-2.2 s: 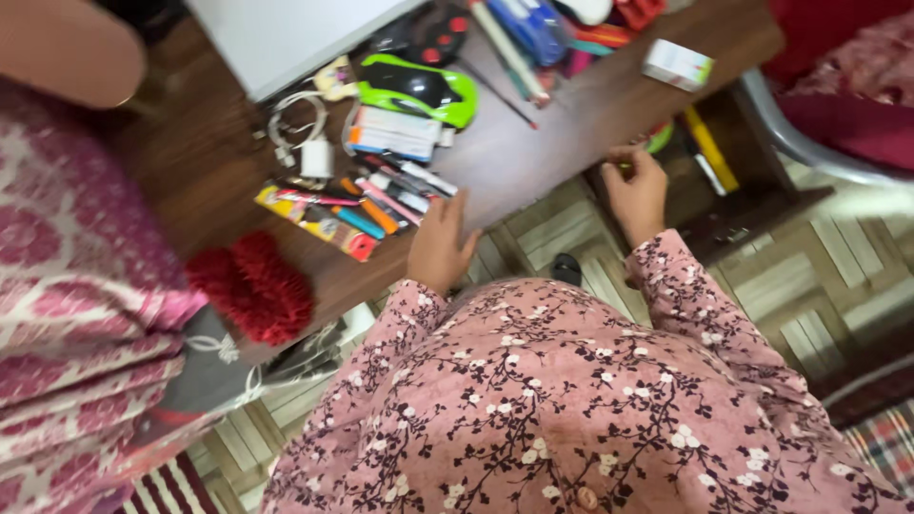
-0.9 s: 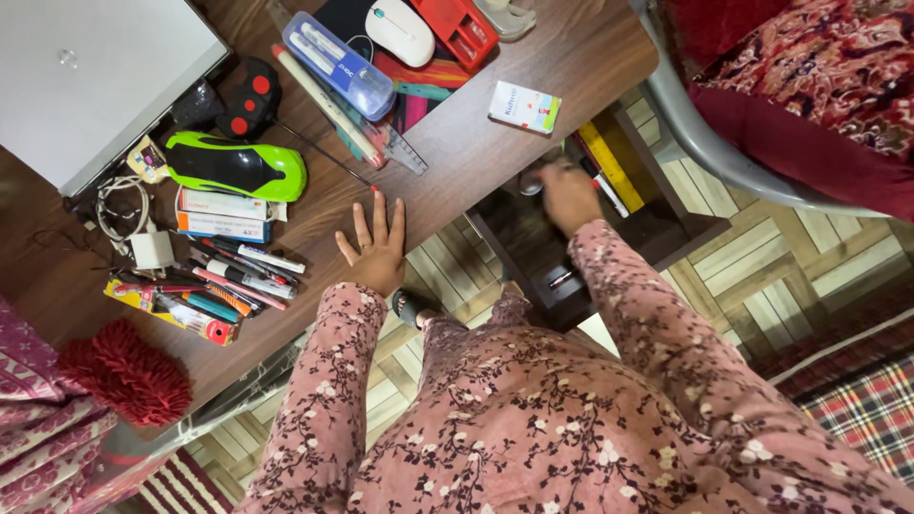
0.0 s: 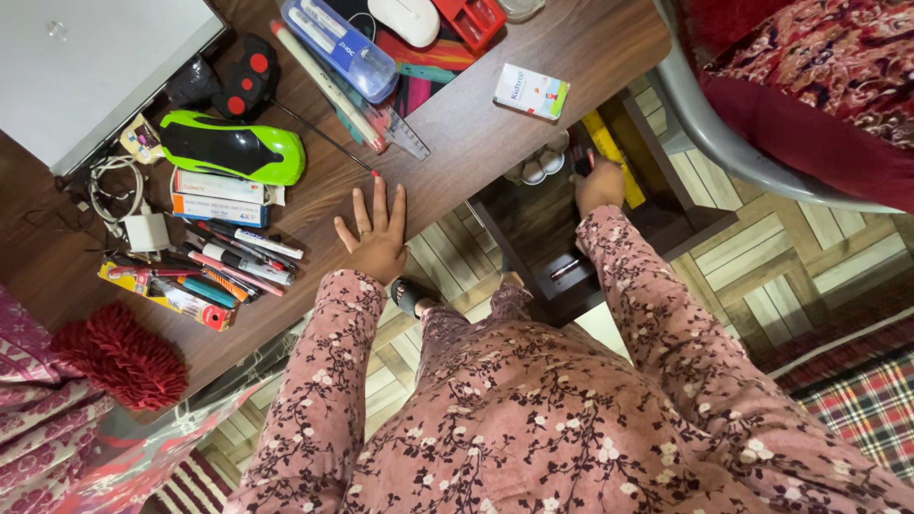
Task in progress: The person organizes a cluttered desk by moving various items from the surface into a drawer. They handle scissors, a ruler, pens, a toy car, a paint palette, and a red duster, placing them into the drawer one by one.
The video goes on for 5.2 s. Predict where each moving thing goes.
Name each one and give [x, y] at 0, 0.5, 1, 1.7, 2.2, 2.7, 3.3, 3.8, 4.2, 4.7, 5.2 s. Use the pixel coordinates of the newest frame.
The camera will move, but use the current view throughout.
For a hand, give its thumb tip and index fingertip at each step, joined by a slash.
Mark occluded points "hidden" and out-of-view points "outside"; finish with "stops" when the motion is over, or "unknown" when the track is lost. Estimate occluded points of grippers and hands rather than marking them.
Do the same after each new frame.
bunch of red and white pens: [590, 163] [590, 158] [608, 154] [586, 171] [588, 170] [565, 230] [370, 216] [180, 186] [210, 171] stops
small clear plastic ruler: hidden hidden [579, 170] [579, 170] [579, 170] [579, 170] [579, 170] [579, 170] [579, 170] [579, 170] [588, 187]
left hand: [408, 253]/[400, 190] [404, 251]/[400, 189] [406, 252]/[400, 188] [404, 250]/[398, 188] [404, 250]/[398, 187] [404, 252]/[394, 186] [334, 294]/[321, 263] [260, 332]/[261, 305] [305, 328]/[305, 295] [421, 256]/[388, 193] [418, 253]/[402, 184]
right hand: [570, 180]/[593, 167] [572, 185]/[594, 178] [593, 171]/[606, 188] [570, 188]/[596, 179] [571, 181]/[589, 186] [561, 192]/[563, 193] [303, 203]/[313, 163] [118, 260]/[55, 204] [356, 179]/[359, 167] [575, 229]/[586, 216] [582, 203]/[600, 138]

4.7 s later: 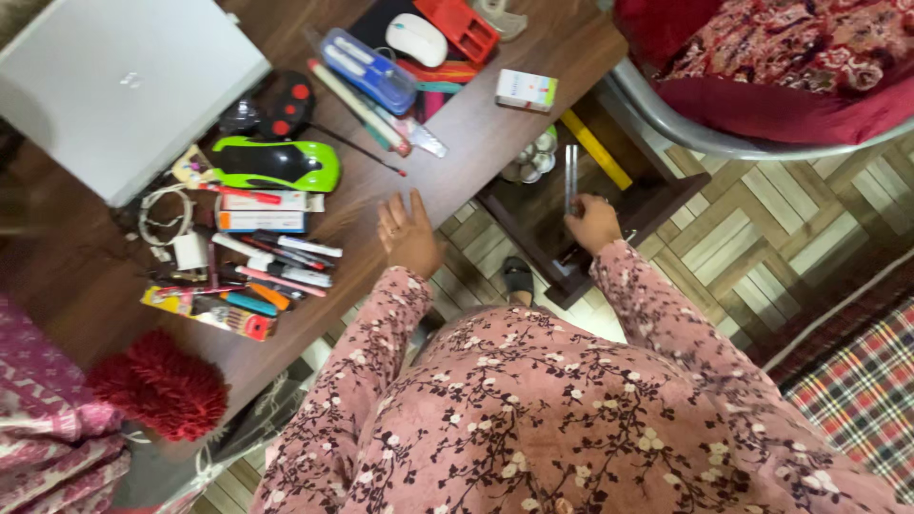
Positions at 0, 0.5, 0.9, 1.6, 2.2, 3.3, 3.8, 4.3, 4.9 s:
small clear plastic ruler: [571, 178] [572, 181] [570, 187] [578, 186] [560, 215] [347, 311] [238, 284] hidden hidden
thin dark red paintbrush: hidden hidden hidden hidden [588, 183] [547, 189] [370, 239] [349, 140] outside
left hand: [446, 245]/[413, 192] [440, 247]/[421, 189] [445, 241]/[423, 185] [448, 243]/[423, 187] [549, 220]/[553, 210] [353, 319]/[346, 311] [255, 294]/[228, 280] [263, 264]/[252, 243] [260, 202]/[252, 182]
right hand: [568, 216]/[575, 205] [570, 196]/[574, 141] [578, 192]/[566, 141] [582, 183]/[585, 170] [570, 190]/[569, 188] [546, 191]/[548, 181] [368, 240]/[358, 237] [372, 110]/[370, 104] outside

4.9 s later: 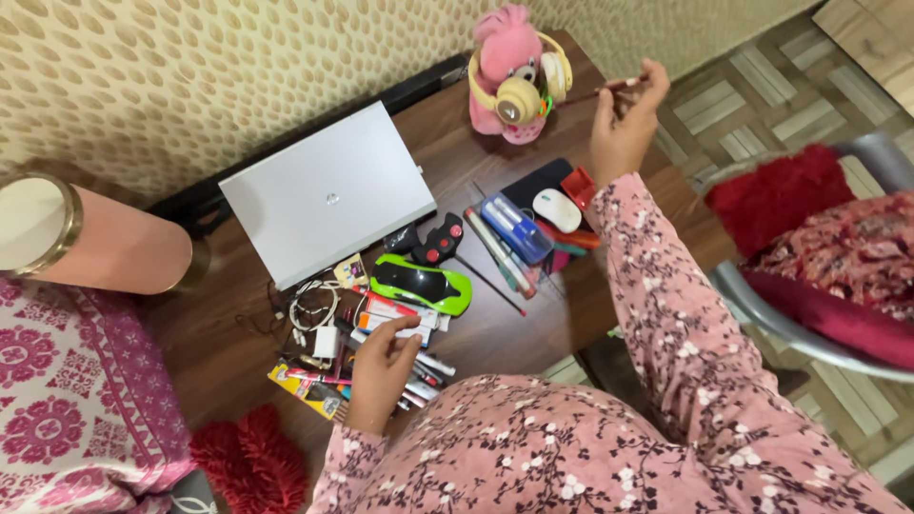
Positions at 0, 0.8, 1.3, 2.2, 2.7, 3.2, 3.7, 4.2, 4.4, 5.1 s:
white flower-shaped paint palette: [634, 337] [634, 337] [634, 337] [634, 337] [634, 337] [634, 337] [634, 337] [634, 337] [634, 337] [648, 349]
left hand: [419, 339]/[416, 321] [405, 352]/[402, 336] [437, 370]/[438, 348] [548, 406]/[547, 391] [540, 413]/[542, 384] stops
right hand: [607, 90]/[645, 60] [580, 101]/[585, 70] [654, 251]/[652, 262] [716, 404]/[732, 384] [715, 392]/[724, 390] [681, 437]/[688, 420] [651, 457]/[651, 459] [658, 448]/[655, 448] [665, 430]/[662, 429] [648, 356]/[658, 354]

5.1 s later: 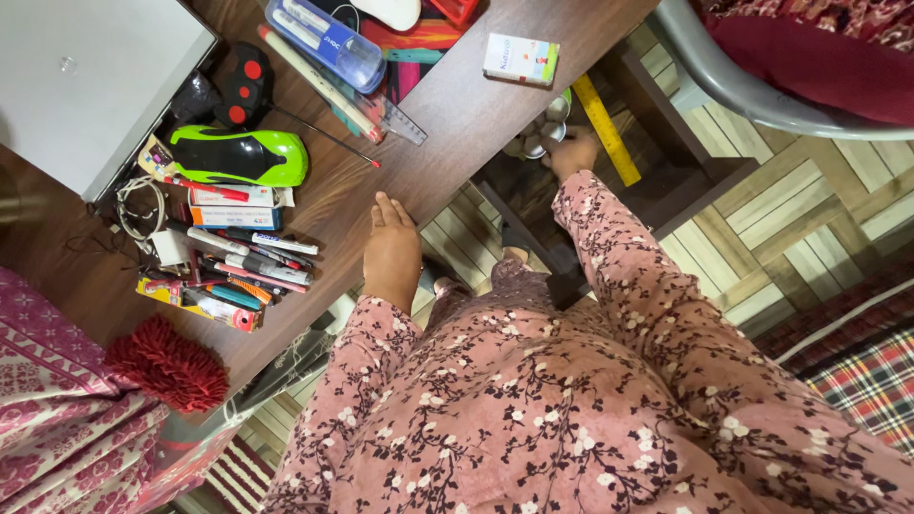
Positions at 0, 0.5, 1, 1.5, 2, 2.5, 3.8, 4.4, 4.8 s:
white flower-shaped paint palette: [543, 128] [569, 170] [504, 258] [505, 240] [518, 207] [503, 192] [397, 196] [346, 199] [346, 199]
left hand: [400, 236]/[393, 202] [400, 230]/[392, 194] [451, 269]/[451, 241] [465, 236]/[479, 211] [474, 206]/[487, 186] [457, 194]/[472, 169] [345, 243]/[346, 225] [392, 271]/[400, 243] [422, 205]/[422, 181]
right hand: [544, 137]/[558, 131] [598, 188]/[602, 179] [547, 270]/[549, 259] [564, 221]/[534, 215] [622, 168]/[595, 163] [538, 218]/[542, 201] [425, 208]/[429, 199] [524, 191]/[527, 182] [571, 178]/[574, 168]

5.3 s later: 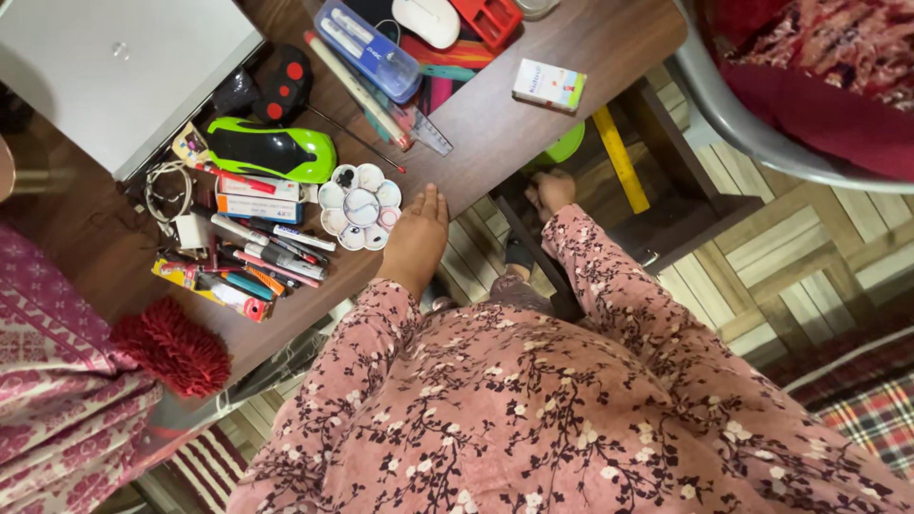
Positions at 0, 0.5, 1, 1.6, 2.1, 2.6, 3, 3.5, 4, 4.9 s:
green Tweety-face hand fan: [563, 144] [569, 149] [601, 211] [387, 188] [269, 101] [259, 91] stops
multicolored flower-shaped highlighter: hidden hidden hidden hidden hidden hidden hidden hidden [514, 186] [514, 212]
white tape roll: hidden hidden [530, 156] [530, 156] [530, 156] [530, 156] [530, 156] [530, 156] [535, 165] [543, 182]
left hand: [432, 222]/[438, 193] [428, 218]/[432, 192] [419, 272]/[420, 228] [328, 316]/[330, 284] [330, 316]/[329, 284] [415, 222]/[411, 197] [426, 205]/[421, 183] [427, 214]/[423, 186] [424, 221]/[419, 195] [374, 304]/[367, 258]
right hand: [534, 172]/[537, 170] [557, 180]/[559, 173] [595, 249]/[594, 244] [429, 220]/[428, 218] [362, 182]/[360, 148] [529, 224]/[547, 197] [546, 123]/[567, 111] [536, 115]/[554, 101] [508, 199]/[517, 172] [520, 217]/[536, 189]

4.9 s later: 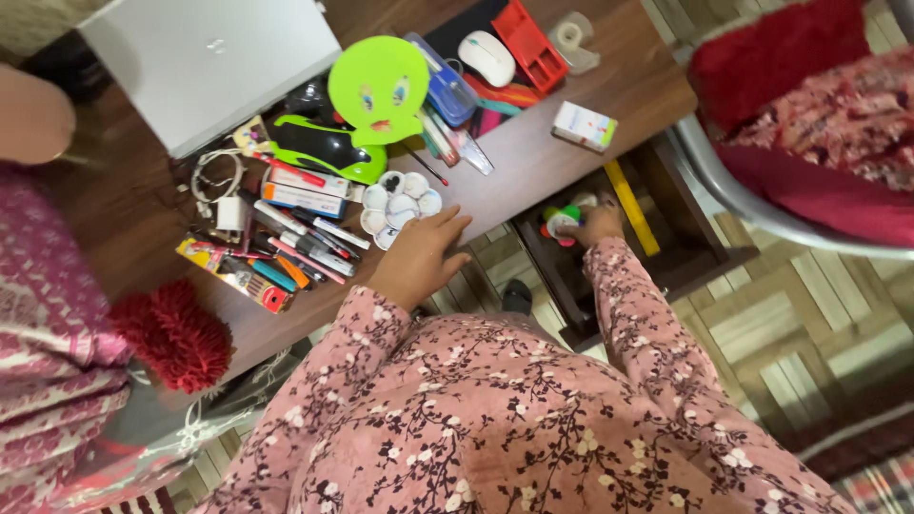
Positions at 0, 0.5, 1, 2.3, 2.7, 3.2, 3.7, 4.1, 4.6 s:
multicolored flower-shaped highlighter: [561, 224] [561, 219] [469, 124] [505, 112] stops
white tape roll: [584, 204] [537, 179] [473, 146] [519, 145] stops
gray plastic chair with red cushions: [814, 121] [814, 121] [814, 121] [814, 121] [814, 121] [814, 121] [814, 121] [819, 122] [780, 79]
left hand: [465, 261]/[468, 216] [402, 274]/[395, 240] [388, 282]/[381, 248] [506, 314]/[523, 286] [667, 329]/[680, 304] [756, 340]/[768, 318] [762, 294]/[774, 276] [754, 298]/[758, 272] [705, 353]/[698, 324]
right hand: [561, 233]/[576, 212] [562, 224]/[573, 205] [479, 114]/[494, 118] [650, 295]/[655, 294] [780, 338]/[782, 337] [795, 329]/[792, 322] [871, 287]/[870, 280] [853, 225]/[849, 221] [816, 181]/[813, 182]

